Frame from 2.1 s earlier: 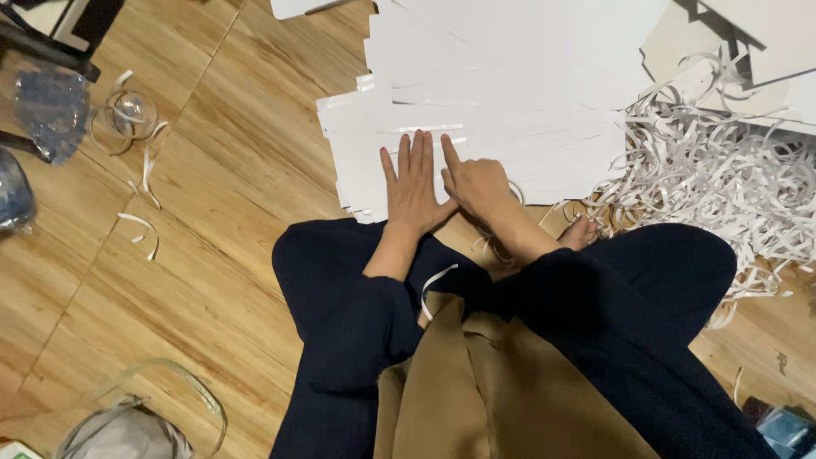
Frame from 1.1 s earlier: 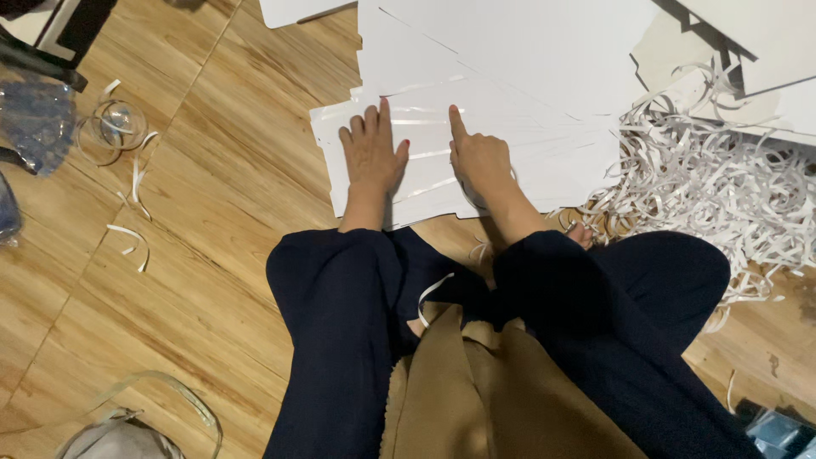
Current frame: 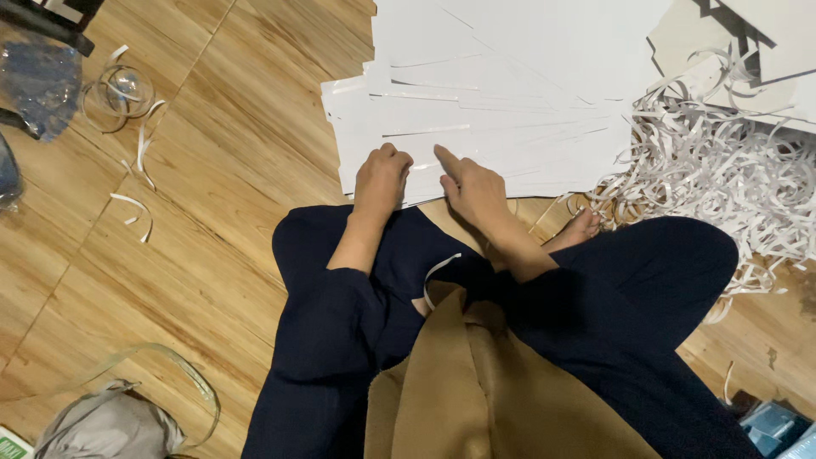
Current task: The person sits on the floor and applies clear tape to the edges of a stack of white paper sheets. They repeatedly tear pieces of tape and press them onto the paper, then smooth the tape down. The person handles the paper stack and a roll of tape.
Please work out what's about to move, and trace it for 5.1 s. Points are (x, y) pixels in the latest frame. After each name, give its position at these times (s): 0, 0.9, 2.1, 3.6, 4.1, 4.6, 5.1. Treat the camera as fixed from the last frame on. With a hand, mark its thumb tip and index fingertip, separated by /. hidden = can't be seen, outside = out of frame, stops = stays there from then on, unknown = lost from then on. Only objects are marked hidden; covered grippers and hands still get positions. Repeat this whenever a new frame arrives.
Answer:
thin roll of tape: (490, 188) (479, 195) (429, 200) (511, 176) (510, 179) (504, 182) (504, 182)
left hand: (405, 171)/(407, 166) (402, 171)/(401, 162) (391, 179)/(391, 174) (398, 180)/(393, 178) (398, 181)/(393, 177) (476, 197)/(455, 143) (468, 213)/(422, 164)
right hand: (446, 177)/(439, 150) (469, 169)/(475, 171) (408, 176)/(412, 176) (488, 153)/(492, 150) (491, 150)/(492, 150) stops

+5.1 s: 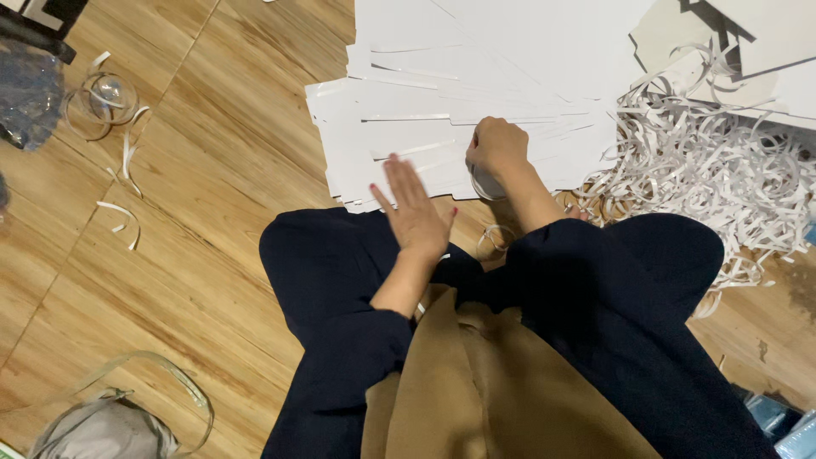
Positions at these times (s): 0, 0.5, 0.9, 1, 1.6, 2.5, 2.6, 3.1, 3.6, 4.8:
thin roll of tape: (491, 180) (520, 169) (507, 215) (505, 218) (504, 221) (408, 196) (408, 199) (406, 200) (406, 203) (495, 176)
left hand: (455, 211)/(407, 163) (473, 193)/(459, 152) (384, 169)/(388, 165) (385, 172)/(388, 162) (385, 156)/(386, 155) (373, 182)/(376, 175) (375, 181)/(377, 175) (375, 181)/(378, 177) (376, 181)/(378, 176) (379, 175)/(378, 175)
right hand: (481, 144)/(480, 148) (474, 135)/(476, 131) (447, 187)/(471, 155) (445, 193)/(463, 162) (450, 195)/(458, 165) (390, 170)/(391, 170) (392, 171)/(394, 172) (391, 173)/(394, 172) (392, 173)/(395, 175) (471, 152)/(474, 150)

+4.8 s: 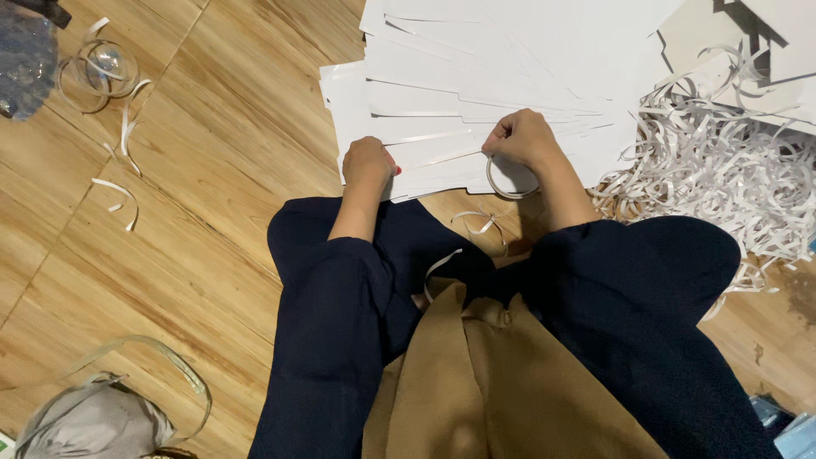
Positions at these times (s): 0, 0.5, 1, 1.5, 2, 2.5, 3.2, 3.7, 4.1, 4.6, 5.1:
thin roll of tape: (513, 175) (508, 176) (511, 178) (540, 159) (503, 185) (467, 209) (423, 190) (467, 181) (505, 172) (503, 178) (495, 178)
left hand: (392, 168)/(392, 168) (375, 154)/(376, 151) (460, 209)/(402, 173) (499, 211)/(477, 154) (390, 166)/(405, 159) (377, 147)/(385, 141) (381, 170)/(384, 163) (384, 166)/(386, 163) (386, 167)/(385, 163) (387, 167)/(385, 163) (465, 183)/(466, 129)
right hand: (490, 148)/(492, 147) (495, 142)/(493, 143) (494, 146)/(493, 149) (487, 132)/(489, 133) (461, 200)/(477, 171) (454, 172)/(459, 178) (403, 161)/(406, 165) (394, 165)/(409, 158) (481, 147)/(488, 148) stops

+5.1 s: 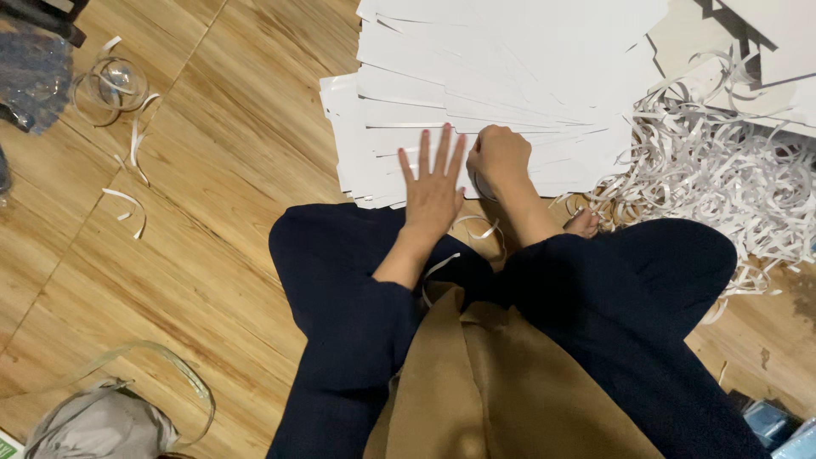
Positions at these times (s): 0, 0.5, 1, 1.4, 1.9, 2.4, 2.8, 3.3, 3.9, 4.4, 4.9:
thin roll of tape: (492, 182) (520, 169) (535, 201) (525, 196) (511, 190) (515, 151) (519, 151) (486, 205) (438, 203) stops
left hand: (462, 187)/(462, 135) (485, 215)/(466, 152) (450, 176)/(415, 135) (390, 136)/(381, 137) (389, 87)/(391, 93) (364, 118)/(355, 130) (420, 185)/(411, 195) (402, 175)/(405, 171) (396, 189)/(400, 179) (392, 188)/(393, 183) (396, 193)/(395, 183)
right hand: (480, 153)/(480, 153) (468, 145)/(470, 151) (475, 160)/(503, 131) (469, 187)/(485, 156) (441, 164)/(461, 117) (460, 129)/(464, 121) (466, 128)/(466, 127) (472, 169)/(481, 172) (412, 176)/(415, 186) (411, 188)/(415, 191) (407, 187)/(413, 190)

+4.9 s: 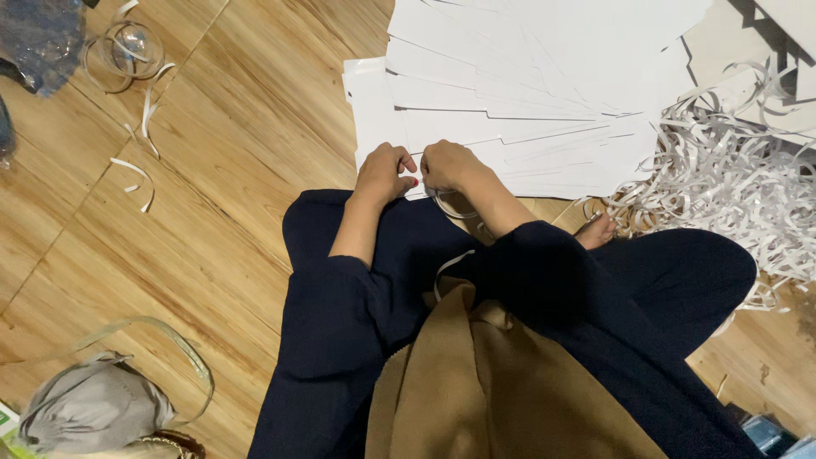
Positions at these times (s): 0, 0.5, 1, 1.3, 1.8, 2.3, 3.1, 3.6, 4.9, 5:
thin roll of tape: (456, 198) (457, 198) (477, 194) (517, 164) (533, 176) (529, 177) (555, 161) (549, 222) (520, 203) (526, 203)
left hand: (412, 183)/(412, 172) (415, 182)/(412, 173) (411, 174)/(407, 167) (410, 175)/(407, 169) (412, 173)/(409, 171) (406, 168)/(403, 161) (510, 218)/(497, 157) (446, 176)/(406, 166) (418, 149)/(411, 144) (425, 140)/(421, 135)
right hand: (423, 177)/(429, 181) (425, 176)/(429, 178) (432, 170)/(435, 168) (484, 150)/(494, 149) (507, 158)/(511, 156) (510, 152)/(510, 151) (497, 145)/(499, 151) (500, 168)/(536, 147) (518, 170)/(523, 168) (519, 171)/(524, 161)

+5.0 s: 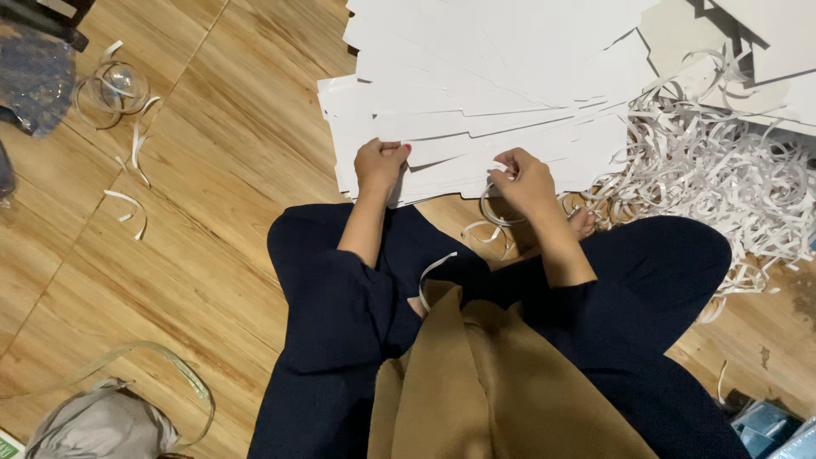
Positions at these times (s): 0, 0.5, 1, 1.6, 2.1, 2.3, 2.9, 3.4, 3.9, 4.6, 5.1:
thin roll of tape: (504, 204) (504, 212) (483, 207) (432, 201) (432, 201) (458, 193) (506, 175) stops
left hand: (402, 151)/(398, 146) (352, 172)/(349, 173) (391, 173)/(389, 177) (395, 184)/(398, 177) (399, 191)/(399, 178) (396, 181)/(393, 176) (401, 186)/(395, 179) (402, 185)/(396, 179) (400, 187)/(396, 180) (481, 212)/(465, 158) (493, 215)/(476, 156)
right hand: (494, 173)/(498, 163) (492, 178)/(500, 166) (474, 172)/(477, 181) (413, 183)/(418, 187) (414, 181)/(417, 188) (412, 184)/(414, 185) (475, 159)/(480, 159) (486, 157)/(486, 159) (488, 158)/(487, 160) (490, 153)/(490, 153) (489, 157)/(491, 154)

